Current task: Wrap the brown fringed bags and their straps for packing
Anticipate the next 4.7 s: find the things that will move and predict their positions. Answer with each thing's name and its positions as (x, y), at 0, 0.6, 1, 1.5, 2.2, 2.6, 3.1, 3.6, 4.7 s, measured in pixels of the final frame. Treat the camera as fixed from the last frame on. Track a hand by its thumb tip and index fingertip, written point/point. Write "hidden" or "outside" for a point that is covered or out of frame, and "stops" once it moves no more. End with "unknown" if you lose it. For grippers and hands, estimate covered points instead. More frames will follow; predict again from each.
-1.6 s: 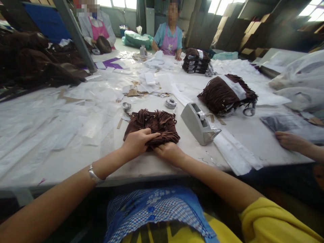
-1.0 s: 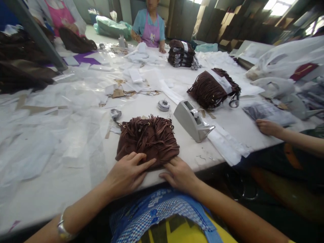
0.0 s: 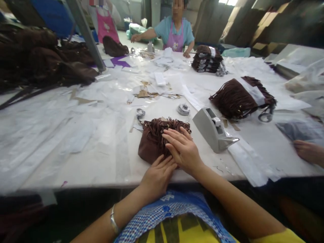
brown fringed bag: (161, 140) (166, 142) (163, 147) (166, 144) (166, 147) (166, 144) (166, 144) (164, 143) (163, 141)
left hand: (169, 175)/(179, 165) (144, 152)/(147, 144) (133, 164)/(134, 166) (171, 155)/(174, 141) (131, 148)/(132, 133) (164, 158)/(167, 145) (159, 147)/(163, 141) (154, 130)/(162, 124) (172, 150)/(175, 150)
right hand: (168, 145)/(162, 138) (168, 138)/(162, 134) (163, 140)/(159, 135) (172, 135)/(164, 131) (181, 169)/(175, 160) (181, 168)/(175, 161) (180, 164)/(175, 162) (179, 161)/(176, 162) (198, 127)/(195, 128)

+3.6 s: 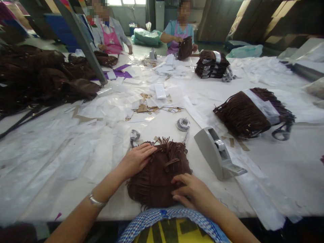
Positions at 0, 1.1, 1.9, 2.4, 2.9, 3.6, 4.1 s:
brown fringed bag: (159, 173) (159, 169) (159, 170) (160, 169) (161, 166) (160, 169) (159, 165)
left hand: (149, 157)/(158, 150) (168, 182)/(171, 182) (168, 183)/(171, 183) (168, 181)/(171, 183) (168, 180)/(172, 182) (164, 179)/(169, 180) (169, 150)/(169, 158)
right hand: (176, 197)/(172, 197) (197, 155)/(195, 153) (174, 149)/(174, 148) (171, 147)/(173, 150) (180, 141)/(180, 145) (167, 164)/(162, 161) (175, 161)/(172, 149)

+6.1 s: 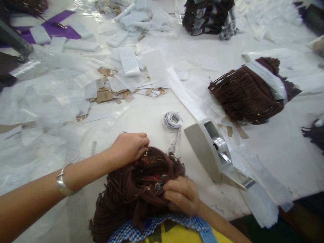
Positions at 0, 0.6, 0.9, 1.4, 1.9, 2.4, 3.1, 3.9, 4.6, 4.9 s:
brown fringed bag: (138, 192) (137, 193) (137, 193) (135, 194) (140, 192) (134, 195) (133, 195) (119, 202) (124, 213) (124, 223)
left hand: (148, 148)/(144, 149) (153, 154)/(157, 149) (151, 155)/(162, 145) (145, 149)/(155, 137) (138, 156)/(140, 156) (153, 160)/(158, 161) (121, 169)/(128, 172) (99, 209)/(118, 208) (103, 200)/(116, 190) (113, 173)/(123, 173)
right hand: (171, 200)/(163, 195) (170, 195)/(163, 191) (170, 173)/(170, 174) (173, 213)/(185, 191) (180, 194)/(190, 191) (174, 209)/(186, 196) (152, 192)/(157, 170) (117, 224)/(136, 206) outside outside

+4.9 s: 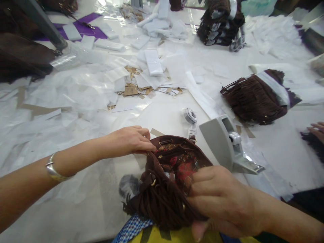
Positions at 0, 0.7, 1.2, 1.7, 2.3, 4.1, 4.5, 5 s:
brown fringed bag: (171, 182) (163, 171) (164, 167) (166, 168) (168, 167) (163, 164) (162, 169) (168, 180)
left hand: (150, 151)/(156, 153) (132, 160)/(145, 171) (153, 135)/(160, 136) (183, 139)/(180, 145) (183, 135)/(180, 139) (140, 150)/(141, 143) (153, 157)/(162, 148) (163, 190)/(168, 172)
right hand: (189, 240)/(205, 220) (190, 158)/(192, 151) (201, 154)/(192, 153) (207, 160)/(197, 158) (212, 163)/(200, 160) (182, 143)/(188, 138) (179, 178)/(171, 170) (172, 202)/(163, 185)

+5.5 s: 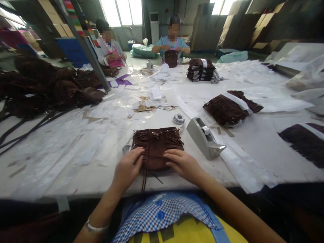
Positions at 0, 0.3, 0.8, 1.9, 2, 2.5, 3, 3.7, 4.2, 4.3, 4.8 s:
brown fringed bag: (157, 150) (158, 150) (157, 150) (158, 148) (158, 146) (156, 148) (156, 153) (154, 153) (155, 155) stops
white wrapping paper piece: hidden hidden hidden hidden hidden (154, 94) (166, 129) (164, 155) (162, 153) (162, 153) (158, 154)
left hand: (141, 159)/(144, 151) (143, 171)/(147, 161) (151, 149)/(157, 143) (157, 138)/(157, 145) (157, 139)/(158, 145) (156, 137)/(158, 143) (156, 136)/(158, 140) (155, 134)/(155, 141) (159, 143)/(160, 145) (160, 146)/(161, 148) (145, 149)/(145, 152)
right hand: (169, 163)/(165, 157) (169, 172)/(162, 166) (160, 162)/(167, 166) (154, 107)/(154, 102) (153, 107)/(154, 103) (157, 97)/(158, 100) (170, 124)/(171, 123) (164, 143)/(164, 144) (161, 138)/(161, 139) (160, 138)/(160, 140) (160, 143)/(164, 142)

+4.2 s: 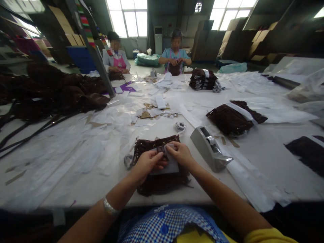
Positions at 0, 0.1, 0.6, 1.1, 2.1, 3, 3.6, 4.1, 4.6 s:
white wrapping paper piece: (168, 163) (167, 163) (163, 165) (165, 166) (159, 169) (157, 161) (156, 168) stops
left hand: (165, 153)/(165, 155) (165, 156)/(165, 158) (150, 159)/(149, 161) (158, 161)/(160, 158) (158, 157)/(157, 158) (154, 162)/(156, 158) (158, 170)/(157, 155) (159, 163)/(157, 160) (159, 163)/(155, 162)
right hand: (166, 147)/(166, 148) (165, 148)/(165, 150) (165, 153)/(168, 152) (165, 155)/(166, 153) (162, 158)/(162, 158) (157, 158)/(162, 162) (159, 156)/(161, 162) (160, 157)/(159, 160) (209, 148)/(206, 144)

